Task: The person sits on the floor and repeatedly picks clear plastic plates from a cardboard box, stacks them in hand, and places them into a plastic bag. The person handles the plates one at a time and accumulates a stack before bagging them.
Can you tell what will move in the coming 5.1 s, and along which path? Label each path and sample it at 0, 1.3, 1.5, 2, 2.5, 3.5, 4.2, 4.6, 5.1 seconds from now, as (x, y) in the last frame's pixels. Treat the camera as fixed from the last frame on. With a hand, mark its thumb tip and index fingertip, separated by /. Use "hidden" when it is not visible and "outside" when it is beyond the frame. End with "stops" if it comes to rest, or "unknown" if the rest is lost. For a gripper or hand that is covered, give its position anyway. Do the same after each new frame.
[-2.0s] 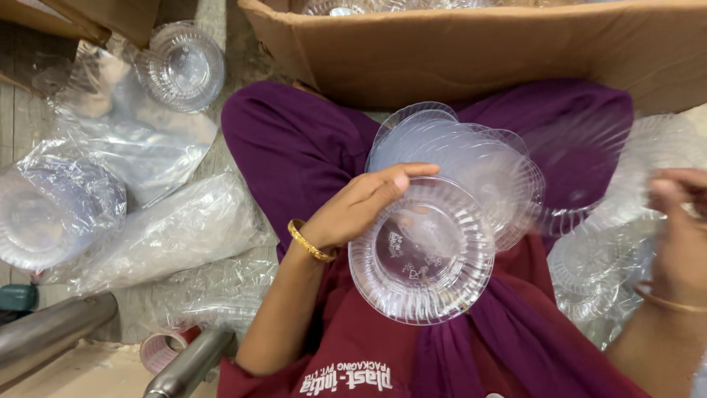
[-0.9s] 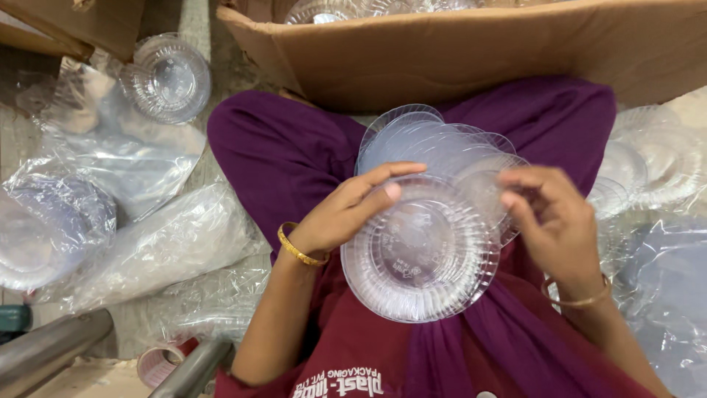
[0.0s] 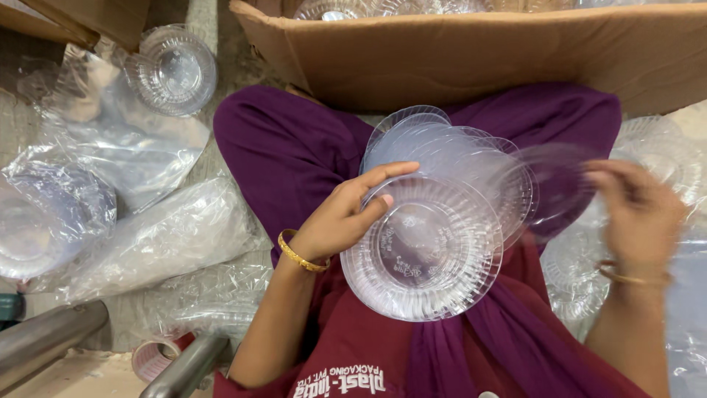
stack of clear plastic plates: (422, 247) (491, 230) (455, 230) (504, 261) (496, 250) (504, 248) (485, 259) (496, 263) (503, 258)
clear plastic plate: hidden hidden hidden hidden (370, 138) (286, 147) (305, 160) (306, 165) hidden
left hand: (390, 201)/(412, 166) (359, 179)/(360, 172) (354, 193)/(357, 182) (372, 126)/(369, 108) (316, 164)/(323, 124) (284, 152)/(240, 113) (421, 240)/(442, 211) (256, 153)/(257, 133) (373, 143)/(368, 133)
right hand: (586, 180)/(593, 166) (511, 247)/(503, 200) (488, 230)/(472, 210) (530, 257)/(522, 250) (527, 253)/(511, 224) (533, 249)/(526, 224) (520, 263)/(521, 192) (525, 264)/(513, 216) (527, 266)/(516, 236)

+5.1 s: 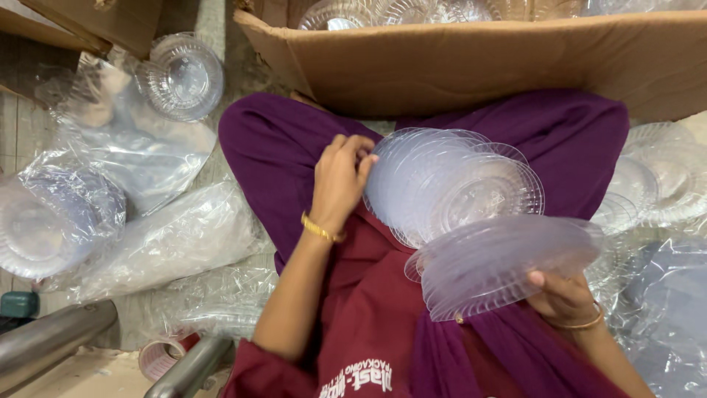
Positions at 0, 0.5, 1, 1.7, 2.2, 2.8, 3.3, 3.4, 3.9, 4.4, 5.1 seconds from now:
stack of clear plastic plates: (508, 266) (507, 270) (435, 249) (407, 252) (415, 246) (410, 249) (412, 251) (409, 251) (409, 252) (422, 252) (478, 286)
clear plastic plate: hidden hidden hidden (539, 187) (476, 230) hidden hidden hidden hidden hidden hidden
left hand: (377, 149)/(372, 139) (366, 152)/(363, 147) (387, 221)/(418, 169) (398, 195)/(418, 178) (402, 193)/(431, 169) (393, 182)/(422, 169) (396, 197)/(427, 176) (391, 199)/(418, 184) (382, 170)/(433, 165) (409, 171)/(435, 171) (476, 243)/(506, 209)
right hand: (533, 275)/(522, 244) (535, 282)/(518, 240) (464, 255)/(477, 193) (609, 195)/(616, 187) (527, 191)/(544, 173) (561, 179)/(572, 161) (512, 194)/(525, 168) (527, 188)/(540, 166) (495, 224)/(496, 195) (524, 205)/(532, 182) (512, 288)/(513, 234)

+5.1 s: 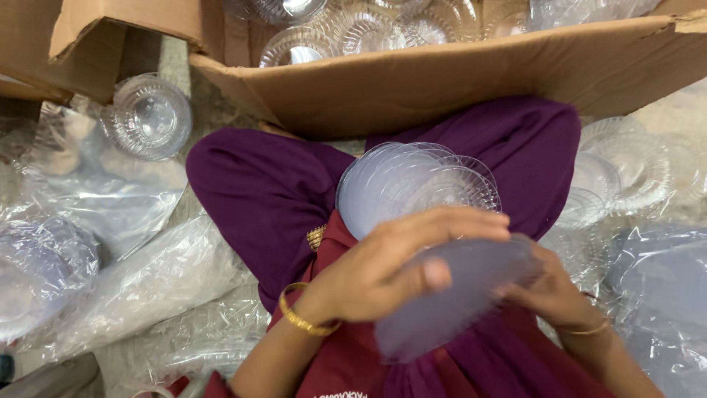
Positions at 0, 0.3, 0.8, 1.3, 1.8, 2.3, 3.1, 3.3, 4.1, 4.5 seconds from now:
stack of clear plastic plates: (458, 296) (527, 310) (512, 314) (524, 323) (508, 306) (524, 323) (513, 317) (524, 328) (523, 318) (512, 308)
left hand: (444, 261)/(469, 224) (405, 179)/(411, 157) (421, 220)/(428, 210) (350, 176)/(353, 146) (439, 273)/(460, 262) (359, 173)/(364, 164) (412, 222)/(421, 211) (435, 238)/(451, 222) (393, 179)/(389, 151) (407, 253)/(423, 243)
right hand: (494, 292)/(490, 239) (570, 307)/(548, 254) (558, 291)/(532, 253) (563, 293)/(530, 266) (530, 278)/(519, 251) (538, 270)/(522, 239) (531, 262)/(508, 230) (539, 274)/(514, 237) (554, 287)/(529, 256) (533, 275)/(520, 265)

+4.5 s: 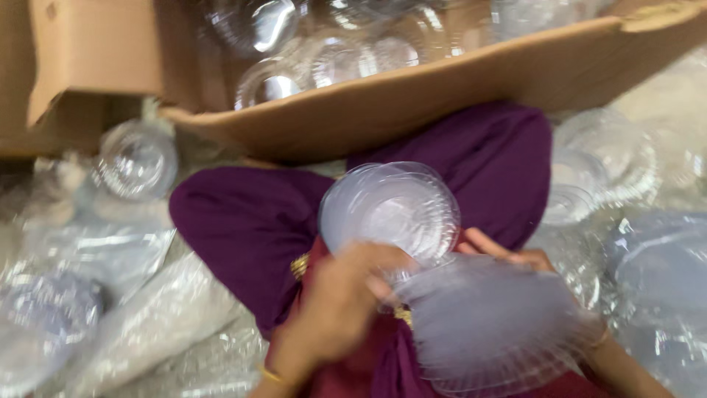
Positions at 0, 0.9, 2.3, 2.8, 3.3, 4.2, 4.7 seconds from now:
stack of clear plastic plates: (497, 321) (517, 241) (424, 240) (436, 254) (427, 247) stops
clear plastic bag: hidden hidden (89, 256) (119, 246) (135, 256) (336, 225) (400, 175)
left hand: (383, 278)/(400, 265) (462, 243)/(485, 190) (412, 258)/(383, 208) (171, 246)/(164, 247) (188, 210)/(180, 245) (272, 242)/(275, 222) (428, 268)/(430, 221)
right hand: (520, 282)/(507, 272) (510, 279)/(557, 217) (471, 229)/(446, 179) (462, 246)/(454, 221) (443, 241)/(439, 217) (429, 236)/(419, 250) (469, 207)/(450, 208)

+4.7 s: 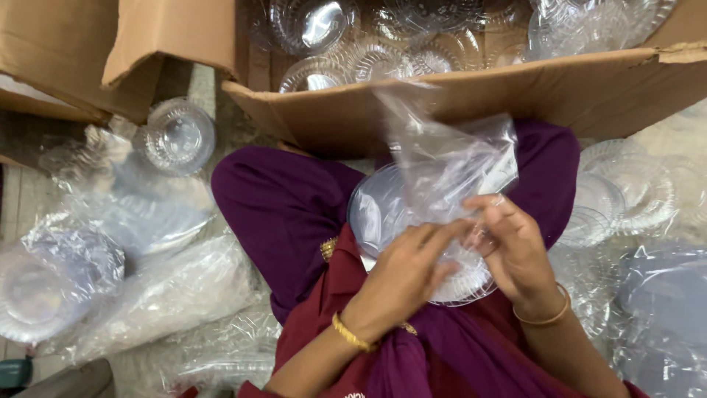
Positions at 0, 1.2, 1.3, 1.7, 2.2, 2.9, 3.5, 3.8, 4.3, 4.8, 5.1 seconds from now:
stack of clear plastic plates: (451, 252) (451, 252) (451, 252) (451, 252) (451, 252) (451, 252) (451, 252) (451, 252) (446, 238) (442, 250) (440, 257)
clear plastic bag: (447, 166) (397, 172) (405, 170) (398, 187) (411, 197) (396, 195) (391, 206) (386, 202) (410, 146) stops
left hand: (456, 263)/(462, 218) (426, 229)/(415, 179) (448, 220)/(425, 163) (461, 241)/(442, 176) (482, 256)/(470, 211) (396, 238)/(421, 204) (417, 294)/(394, 253) (327, 229)/(315, 207) (353, 207)/(317, 174) (397, 223)/(368, 183) (400, 244)/(366, 200)
right hand: (497, 213)/(477, 213) (437, 158)/(427, 131) (485, 148)/(481, 129) (470, 222)/(462, 211) (474, 240)/(469, 243) (446, 260)/(446, 248) (431, 228)/(427, 194) (409, 236)/(410, 187) (490, 230)/(494, 196) (459, 253)/(469, 211) (456, 253)/(466, 214)

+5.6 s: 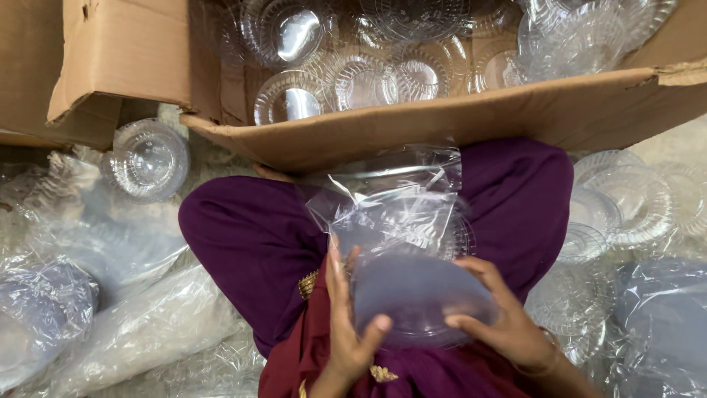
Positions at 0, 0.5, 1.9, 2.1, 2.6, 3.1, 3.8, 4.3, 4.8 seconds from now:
stack of clear plastic plates: (423, 298) (482, 296) (460, 332) (456, 336) (449, 300) (430, 351) (416, 316) (428, 283) (424, 265)
clear plastic bag: (392, 199) (465, 211) (437, 233) (445, 244) (414, 199) (339, 172) (368, 180) (371, 186) (287, 195)
left hand: (390, 321)/(331, 250) (433, 302)/(440, 240) (397, 296)/(459, 281) (392, 299)/(457, 292) (367, 296)/(409, 290) (306, 266)/(311, 232) (332, 297)/(354, 283) (341, 304)/(338, 297) (321, 298)/(313, 293)
right hand: (452, 325)/(457, 268) (488, 321)/(513, 280) (491, 331)/(470, 274) (486, 330)/(472, 257) (484, 301)/(474, 262) (464, 338)/(445, 265) (445, 311)/(439, 243) (458, 289)/(463, 232) (447, 279)/(463, 221)

